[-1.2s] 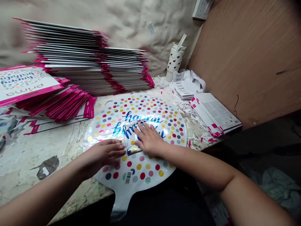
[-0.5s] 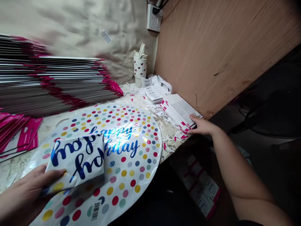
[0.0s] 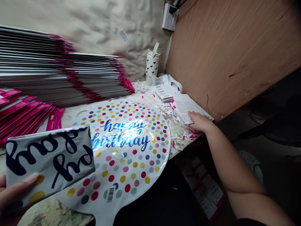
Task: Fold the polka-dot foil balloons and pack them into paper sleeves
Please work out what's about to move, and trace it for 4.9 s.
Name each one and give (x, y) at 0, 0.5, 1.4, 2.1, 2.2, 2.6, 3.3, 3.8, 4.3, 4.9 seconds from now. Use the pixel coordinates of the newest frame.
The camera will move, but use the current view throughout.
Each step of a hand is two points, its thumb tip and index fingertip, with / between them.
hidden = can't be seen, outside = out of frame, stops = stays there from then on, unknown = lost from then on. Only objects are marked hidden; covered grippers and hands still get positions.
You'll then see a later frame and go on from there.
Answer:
folded polka-dot foil balloon: hidden (81, 162) (148, 129) (144, 138) (143, 140) (141, 141) (137, 143) (129, 138) (106, 145) hidden
white and pink paper sleeve: (190, 109) (131, 153) hidden (111, 184) (110, 184) (109, 184) (113, 183) (113, 159) (96, 139) (121, 165)
right hand: (191, 123)/(189, 110) (121, 189)/(122, 143) (152, 129)/(152, 127) (150, 141)/(148, 138) (149, 142)/(147, 139) (146, 139)/(145, 135) (138, 137)/(139, 134) (138, 144)/(132, 130) (125, 147)/(127, 130) (121, 142)/(120, 144)

